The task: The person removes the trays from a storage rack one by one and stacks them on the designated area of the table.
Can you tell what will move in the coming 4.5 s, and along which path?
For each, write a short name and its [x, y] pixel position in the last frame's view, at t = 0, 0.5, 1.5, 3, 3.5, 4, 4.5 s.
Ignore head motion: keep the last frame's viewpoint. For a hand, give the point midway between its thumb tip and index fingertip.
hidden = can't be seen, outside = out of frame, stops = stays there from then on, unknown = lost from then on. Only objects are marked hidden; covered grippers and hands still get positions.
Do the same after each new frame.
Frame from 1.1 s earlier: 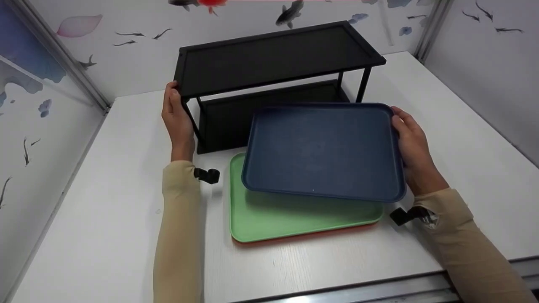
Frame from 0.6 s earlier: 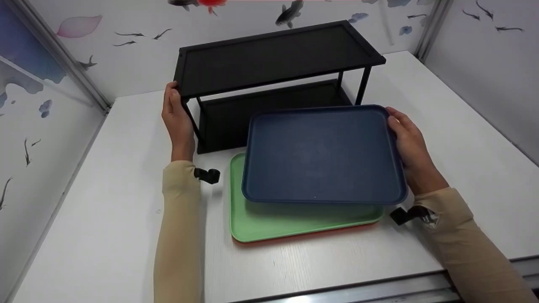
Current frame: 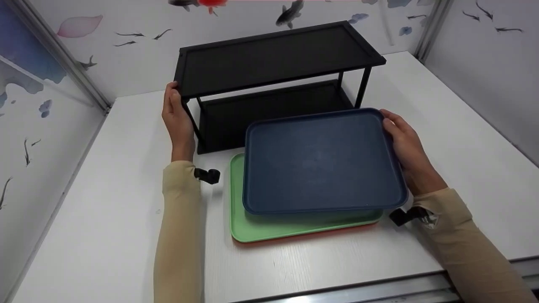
dark blue plastic tray: [323, 163] [323, 168] [321, 178] [308, 185] [305, 185] stops
right hand: [386, 116] [381, 118] [372, 124] [361, 142] [358, 146] [357, 152] [364, 136]

